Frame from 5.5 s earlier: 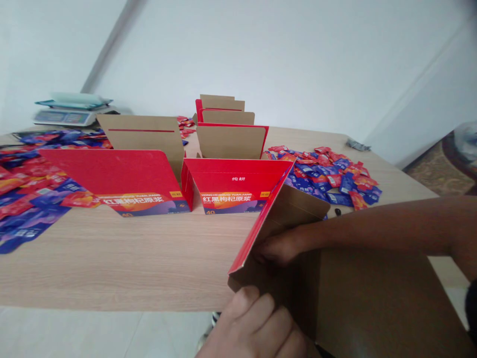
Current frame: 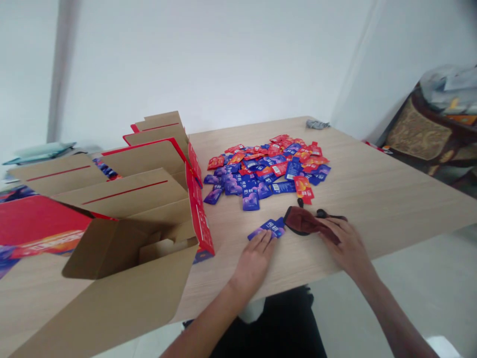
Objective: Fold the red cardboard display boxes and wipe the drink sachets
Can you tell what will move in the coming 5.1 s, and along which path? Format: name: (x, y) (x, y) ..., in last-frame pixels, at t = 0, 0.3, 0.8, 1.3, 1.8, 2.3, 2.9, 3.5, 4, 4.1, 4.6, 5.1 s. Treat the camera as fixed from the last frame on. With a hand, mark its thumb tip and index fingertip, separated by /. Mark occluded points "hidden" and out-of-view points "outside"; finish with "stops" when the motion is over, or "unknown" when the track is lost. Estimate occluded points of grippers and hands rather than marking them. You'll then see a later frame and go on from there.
brown cloth: (309, 223) (311, 227) (314, 243) (301, 230) (265, 241) (257, 260) (261, 240) (267, 221) (266, 229) (270, 221) (312, 231) (318, 233)
blue drink sachet: (268, 231) (271, 244) (267, 251) (268, 259) (267, 268) (270, 240) (269, 269) (270, 261) (269, 263) (269, 261) (264, 244) (237, 225)
left hand: (268, 253)/(276, 242) (271, 273)/(272, 250) (275, 293)/(273, 266) (286, 319)/(278, 284) (271, 309)/(275, 288) (271, 307)/(273, 294) (270, 305)/(274, 289) (269, 306)/(275, 289) (270, 307)/(275, 288) (269, 304)/(275, 287) (278, 273)/(273, 255) (249, 242)/(246, 236)
right hand: (322, 235)/(319, 223) (319, 241)/(317, 220) (330, 281)/(310, 240) (296, 241)/(297, 221) (262, 253)/(257, 243) (252, 265)/(253, 254) (256, 244)/(258, 234) (260, 228)/(262, 218) (259, 235)/(261, 227) (264, 225)/(266, 218) (315, 220)/(320, 212) (323, 220)/(327, 212)

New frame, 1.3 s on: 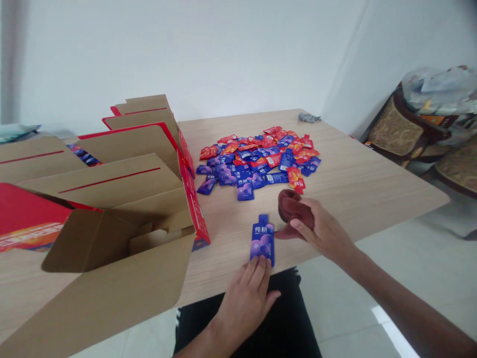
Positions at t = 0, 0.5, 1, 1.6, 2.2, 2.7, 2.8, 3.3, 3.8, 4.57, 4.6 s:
brown cloth: (295, 214) (259, 226) (252, 243) (257, 224) (262, 207) (260, 215) (264, 207) (303, 215) (308, 217) stops
blue drink sachet: (262, 243) (259, 251) (260, 225) (257, 253) (257, 245) (256, 246) (256, 245) (248, 231) (222, 214) (217, 204) (217, 204)
left hand: (278, 293)/(271, 264) (265, 286)/(268, 268) (264, 284)/(266, 273) (264, 283)/(268, 269) (263, 284)/(269, 268) (264, 285)/(268, 268) (263, 282)/(268, 267) (271, 254)/(266, 238) (243, 228)/(241, 222) (256, 215)/(256, 203) (256, 212)/(257, 201)
right hand: (290, 224)/(291, 206) (256, 237)/(251, 228) (248, 249)/(248, 239) (251, 229)/(252, 220) (255, 214)/(257, 204) (253, 221)/(255, 214) (258, 211)/(260, 205) (306, 205)/(310, 198) (314, 205)/(316, 198) stops

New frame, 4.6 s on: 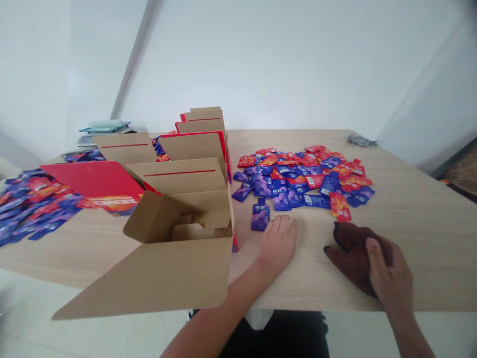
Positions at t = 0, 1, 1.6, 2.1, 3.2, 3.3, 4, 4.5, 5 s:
brown cloth: (358, 256) (356, 252) (295, 262) (298, 227) (287, 238) (291, 229) (290, 234) (285, 257) (321, 226)
blue drink sachet: (281, 202) (293, 237) (284, 266) (291, 261) (288, 267) (289, 262) (289, 266) (285, 272) (290, 262)
left hand: (292, 231)/(294, 220) (303, 260)/(300, 247) (295, 301)/(294, 293) (297, 319)/(295, 287) (294, 313)/(294, 291) (293, 313)/(294, 291) (293, 311)/(295, 292) (293, 312)/(293, 294) (304, 317)/(298, 286)
right hand: (371, 243)/(372, 238) (370, 240)/(371, 235) (291, 265)/(290, 250) (285, 229)/(285, 221) (281, 246)/(283, 237) (286, 233)/(288, 225) (287, 235)/(288, 227) (280, 261)/(281, 251) (317, 220)/(322, 212)

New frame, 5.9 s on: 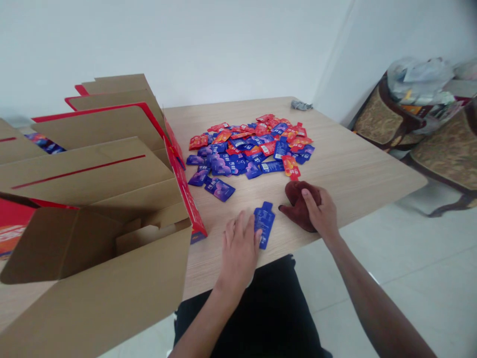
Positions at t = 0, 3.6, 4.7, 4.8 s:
red cardboard display box: (112, 231) (106, 285) (38, 236) (37, 229)
brown cloth: (301, 205) (278, 199) stops
blue drink sachet: (262, 226) (254, 235) stops
right hand: (306, 192)/(307, 188) (169, 290)/(168, 265) (90, 256)/(96, 225) (90, 251)/(95, 221)

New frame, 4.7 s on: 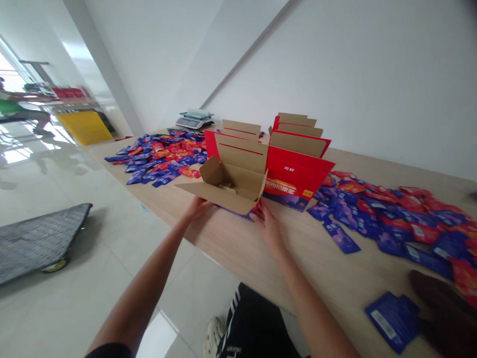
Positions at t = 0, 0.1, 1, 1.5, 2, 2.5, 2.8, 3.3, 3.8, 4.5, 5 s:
red cardboard display box: (233, 186) (233, 182) (242, 171) stops
brown cloth: (443, 308) (443, 308) (443, 308) (445, 308) (444, 304) (372, 300) (384, 275) (373, 295) (388, 288) (395, 266) (380, 285)
blue drink sachet: (393, 320) (393, 320) (393, 320) (400, 311) (386, 310) (381, 341) (382, 320) (386, 334) (387, 324) (392, 315) (396, 321)
right hand: (252, 215)/(258, 199) (252, 212)/(257, 196) (418, 316)/(419, 312) (434, 327)/(451, 301) (445, 317)/(443, 300) (367, 312)/(362, 293) (385, 280)/(381, 266) (368, 305)/(362, 288) (389, 299)/(381, 279) (394, 268)/(390, 253) (377, 289)/(373, 275)

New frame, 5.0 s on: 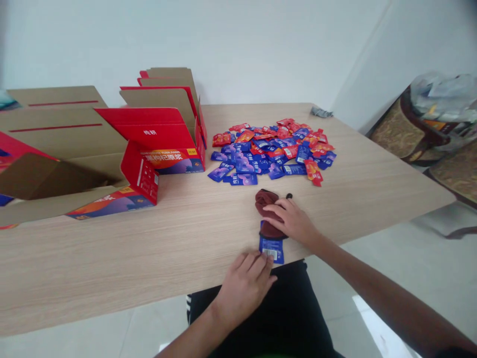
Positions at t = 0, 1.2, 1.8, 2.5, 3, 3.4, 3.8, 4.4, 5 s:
brown cloth: (271, 214) (307, 208) (303, 207) (303, 207) (307, 207) (307, 208) (308, 206) (230, 218) (228, 218)
blue drink sachet: (271, 247) (192, 203) (192, 221) stops
blue drink sachet: (220, 173) (220, 173) (222, 173) (216, 170) (237, 215) (237, 226) (237, 224) (232, 232) (228, 240)
left hand: (276, 278)/(274, 262) (212, 210)/(209, 206) (223, 182)/(221, 175) (211, 180)/(208, 176) (227, 220)/(230, 228) (233, 236)/(232, 221) (242, 247)/(241, 241) (254, 270)/(246, 251) (259, 287)/(244, 250)
right hand: (269, 219)/(266, 209) (308, 202)/(311, 193) (302, 203)/(305, 194) (304, 204)/(306, 194) (307, 202)/(310, 193) (308, 203)/(310, 194) (308, 201)/(311, 193) (227, 226)/(221, 218) (228, 231)/(222, 223)

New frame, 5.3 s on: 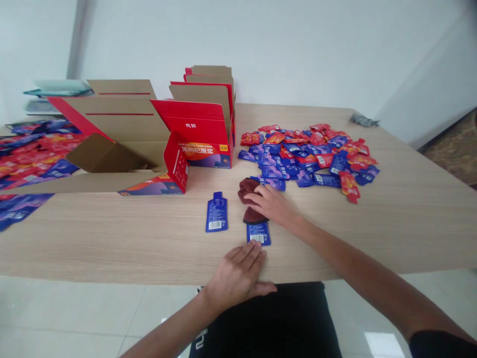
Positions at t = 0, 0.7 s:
right hand: (251, 203)/(246, 196) (259, 196)/(253, 188)

